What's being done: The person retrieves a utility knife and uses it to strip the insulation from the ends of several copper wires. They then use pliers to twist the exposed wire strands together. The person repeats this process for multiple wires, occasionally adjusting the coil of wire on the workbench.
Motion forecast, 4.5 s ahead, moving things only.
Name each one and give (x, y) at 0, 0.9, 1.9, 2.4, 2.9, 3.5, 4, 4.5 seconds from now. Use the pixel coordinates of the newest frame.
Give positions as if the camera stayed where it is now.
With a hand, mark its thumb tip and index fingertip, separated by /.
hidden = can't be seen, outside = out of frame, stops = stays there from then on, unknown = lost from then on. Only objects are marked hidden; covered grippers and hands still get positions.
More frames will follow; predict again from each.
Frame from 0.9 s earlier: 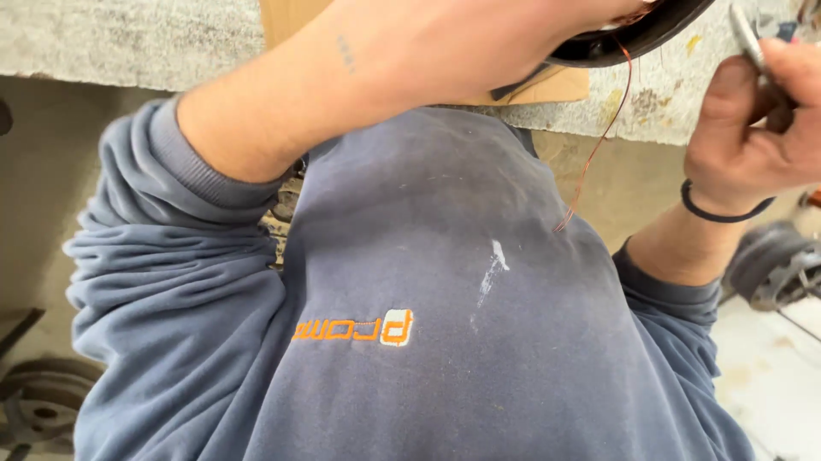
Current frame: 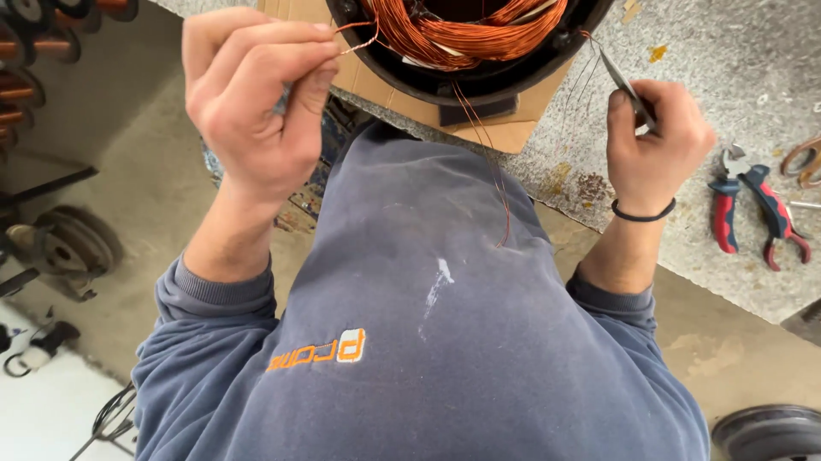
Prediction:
silver utility knife blade: (625, 88) (593, 102) stops
red and blue cutting pliers: (741, 200) (741, 200) (395, 139) (390, 118) (388, 116) (415, 144) (584, 201) (651, 210)
twisted copper wire end: (359, 46) (333, 47) (357, 49) (353, 55) (351, 53) (360, 42) stops
left hand: (337, 55)/(330, 47) (318, 62)/(309, 60) (338, 66)/(332, 71) (332, 68)/(324, 70) (333, 75)/(318, 78) (336, 100)/(331, 101) (517, 181)/(518, 178) (570, 181)/(567, 176)
right hand: (623, 102)/(631, 102) (686, 219)/(726, 220) (402, 180)/(384, 128) (375, 163)/(375, 91) (380, 154)/(374, 94) (437, 173)/(418, 109) (571, 224)/(603, 189) (629, 216)/(676, 205)

